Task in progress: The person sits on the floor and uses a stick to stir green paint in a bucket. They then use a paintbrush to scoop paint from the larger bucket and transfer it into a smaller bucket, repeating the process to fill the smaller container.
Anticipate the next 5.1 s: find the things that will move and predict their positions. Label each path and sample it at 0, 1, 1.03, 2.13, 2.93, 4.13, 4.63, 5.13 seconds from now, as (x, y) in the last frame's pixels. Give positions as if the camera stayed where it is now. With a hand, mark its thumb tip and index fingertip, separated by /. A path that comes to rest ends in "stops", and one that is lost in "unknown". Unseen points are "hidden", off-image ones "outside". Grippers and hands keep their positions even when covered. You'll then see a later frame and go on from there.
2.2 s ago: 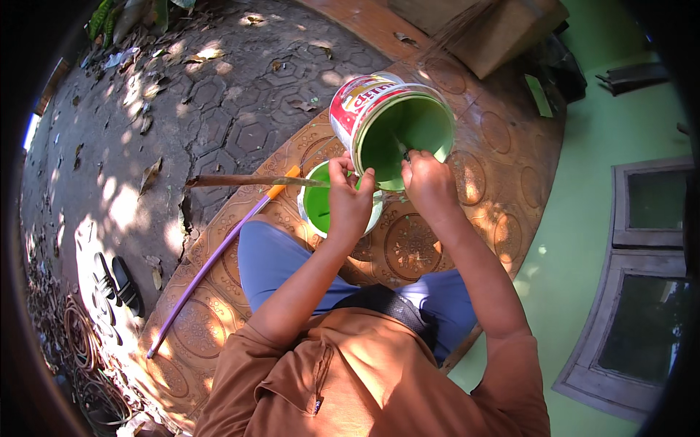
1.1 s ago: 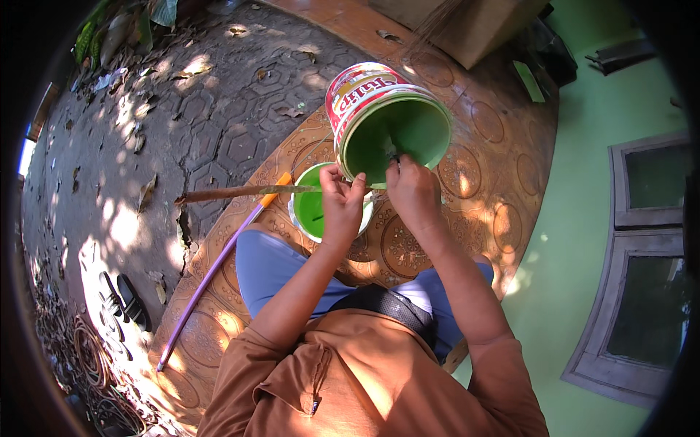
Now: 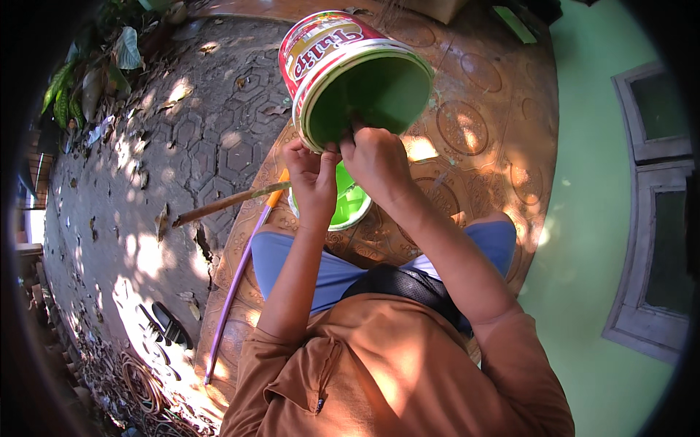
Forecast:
red and white labelled paint bucket: (357, 82) (335, 81) (335, 81) (325, 80) (274, 81) (273, 100) (289, 95) (297, 97)
putty knife with patterned handle: (354, 118) (318, 120) (319, 119) (297, 109) (360, 153) (337, 199) (357, 196) (411, 178)
left hand: (332, 147)/(313, 138) (308, 146)/(287, 138) (308, 146)/(287, 138) (294, 143)/(273, 134) (263, 133)/(249, 132) (259, 152)/(249, 154) (276, 150)/(267, 150) (288, 153)/(273, 154)
right hand: (344, 133)/(355, 150) (317, 127)/(315, 120) (317, 127)/(314, 120) (304, 126)/(296, 120) (395, 186)/(382, 171) (339, 198)/(347, 198) (365, 197)/(368, 195) (454, 196)/(441, 184)

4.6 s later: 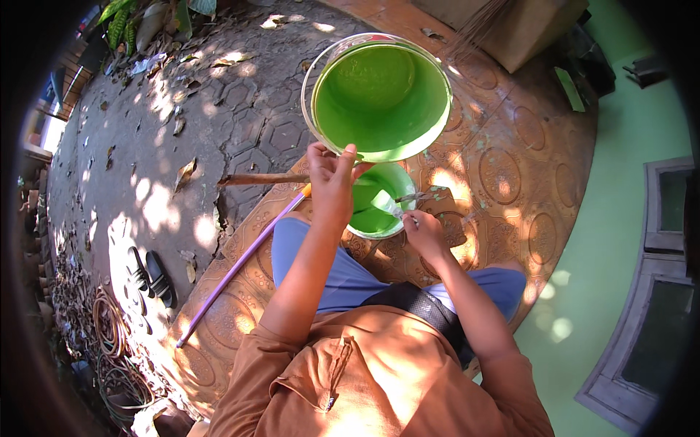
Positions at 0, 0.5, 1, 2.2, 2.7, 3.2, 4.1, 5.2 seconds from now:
red and white labelled paint bucket: (380, 98) (385, 103) (407, 112) (417, 118) (416, 113) (409, 95) (406, 91) (359, 82)
putty knife with patterned handle: (397, 212) (470, 213) (433, 131) (414, 144) (407, 146) (386, 134) (372, 115) (410, 176)
left hand: (351, 146)/(340, 142) (359, 152)/(344, 148) (379, 166)/(363, 160) (386, 170)/(369, 162) (380, 171)/(363, 158) (362, 159)/(344, 139) (351, 153)/(334, 127) (328, 132)/(314, 122)
right hand: (406, 216)/(407, 214) (504, 239)/(492, 226) (431, 157)/(437, 161) (418, 163)/(423, 172) (403, 166)/(407, 168) (378, 149)/(383, 144) (373, 136)/(365, 132) (431, 221)/(422, 197)

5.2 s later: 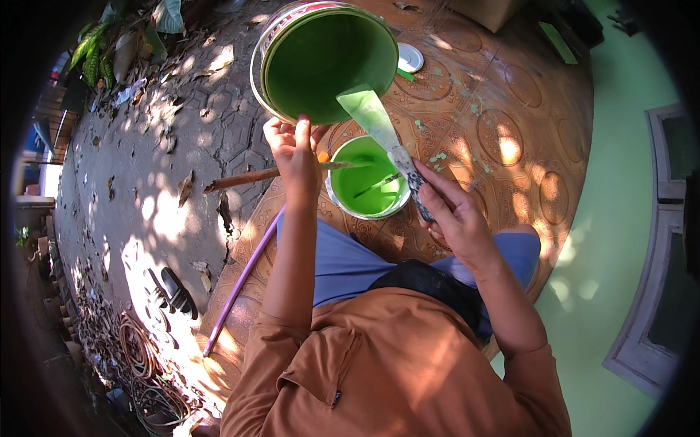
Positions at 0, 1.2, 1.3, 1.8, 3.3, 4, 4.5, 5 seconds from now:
red and white labelled paint bucket: (327, 63) (318, 83) (321, 83) (331, 80) (394, 100) (394, 99) (397, 97) (401, 94)
putty knife with patterned handle: (394, 147) (372, 189) (376, 184) (399, 189) (399, 76) (414, 111) (423, 102) (426, 109)
left hand: (305, 119)/(290, 112) (293, 137)/(284, 137) (297, 136)/(288, 136) (308, 133)/(300, 134) (367, 147)/(356, 145) (372, 147)/(358, 146) (376, 152)/(361, 148) (378, 152)/(361, 147)
right hand: (422, 191)/(412, 167) (376, 186)/(381, 191) (378, 184)/(383, 188) (420, 194)/(415, 200) (426, 105)/(416, 83) (434, 132)/(432, 115) (429, 131)/(432, 114) (426, 127)/(433, 134)

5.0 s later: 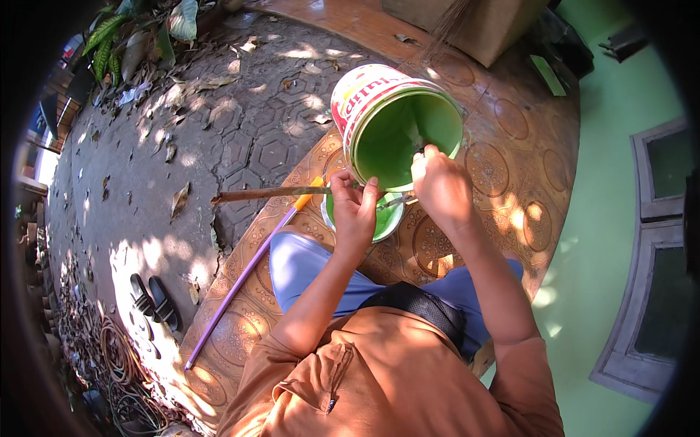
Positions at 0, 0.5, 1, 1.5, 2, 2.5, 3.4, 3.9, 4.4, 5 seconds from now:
red and white labelled paint bucket: (398, 127) (399, 123) (395, 121) (374, 102) (369, 93) (363, 90) (335, 97) (305, 88) (327, 108) (338, 107)
putty knife with patterned handle: (419, 142) (405, 150) (381, 160) (345, 135) (331, 126) (325, 121) (382, 154) (379, 219) (363, 209) (388, 212)
left hand: (374, 179)/(359, 174) (375, 181)/(360, 172) (364, 182)/(348, 169) (340, 172)/(319, 146) (336, 168)/(308, 140) (335, 166)/(308, 141) (317, 148)/(303, 141) (293, 141)/(280, 139) (299, 155)/(289, 153) (313, 155)/(307, 153)
right hand: (418, 158)/(424, 164) (401, 173)/(406, 180) (374, 164)/(377, 161) (343, 147)/(344, 146) (325, 136)/(324, 135) (321, 135)/(317, 122) (402, 197)/(388, 179) (385, 223)/(387, 223) (365, 212)/(368, 215) (407, 217)/(406, 219)

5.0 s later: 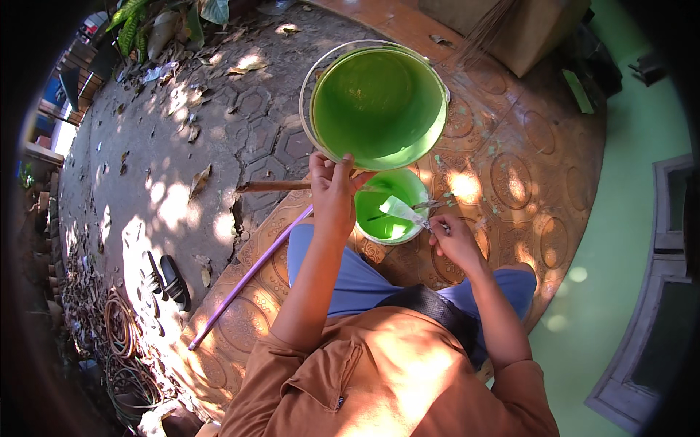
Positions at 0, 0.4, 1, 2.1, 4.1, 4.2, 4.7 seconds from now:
red and white labelled paint bucket: (377, 106) (386, 115) (413, 131) (416, 131) (411, 107) (411, 106) (394, 73)
putty knife with patterned handle: (413, 216) (483, 227) (435, 128) (414, 142) (389, 154) (389, 153) (360, 124)
left hand: (348, 152)/(341, 149) (359, 159)/(349, 156) (380, 174)/(371, 170) (382, 175)/(374, 164) (375, 174)/(357, 157) (374, 174)/(356, 155) (352, 159)/(318, 123)
right hand: (433, 223)/(431, 225) (522, 245)/(510, 240) (441, 152)/(450, 138) (430, 168)/(415, 151) (385, 158)/(387, 159) (384, 157)/(386, 158) (357, 134)/(353, 133)

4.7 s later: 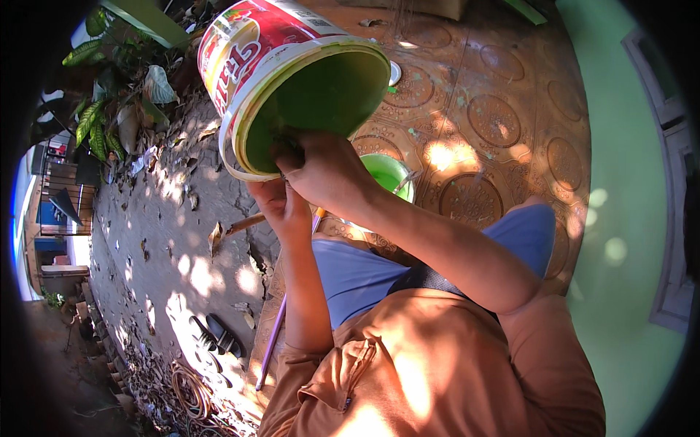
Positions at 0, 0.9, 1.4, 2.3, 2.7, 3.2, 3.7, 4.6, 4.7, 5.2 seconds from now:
red and white labelled paint bucket: (295, 84) (280, 91) (279, 104) (270, 122) (281, 126) (293, 122) (306, 122) (346, 122) stops
putty knife with patterned handle: (282, 142) (254, 148) (281, 144) (382, 195) (384, 198) (392, 195) (444, 170) (373, 121) (372, 129) (375, 115)
left hand: (295, 172)/(259, 155) (291, 176)/(249, 160) (282, 167)/(264, 157) (276, 178)/(262, 174) (284, 182)/(269, 178) (296, 178)/(282, 174) (306, 172)/(296, 174) (344, 177)/(330, 176) stops
right hand: (280, 152)/(282, 151) (243, 160)/(246, 148) (298, 174)/(291, 157) (380, 199)/(391, 202) (382, 198)/(392, 202) (403, 196)/(405, 196) (489, 173)/(475, 170) (383, 142)/(386, 144) (380, 150)/(385, 151) (381, 127)/(389, 126)

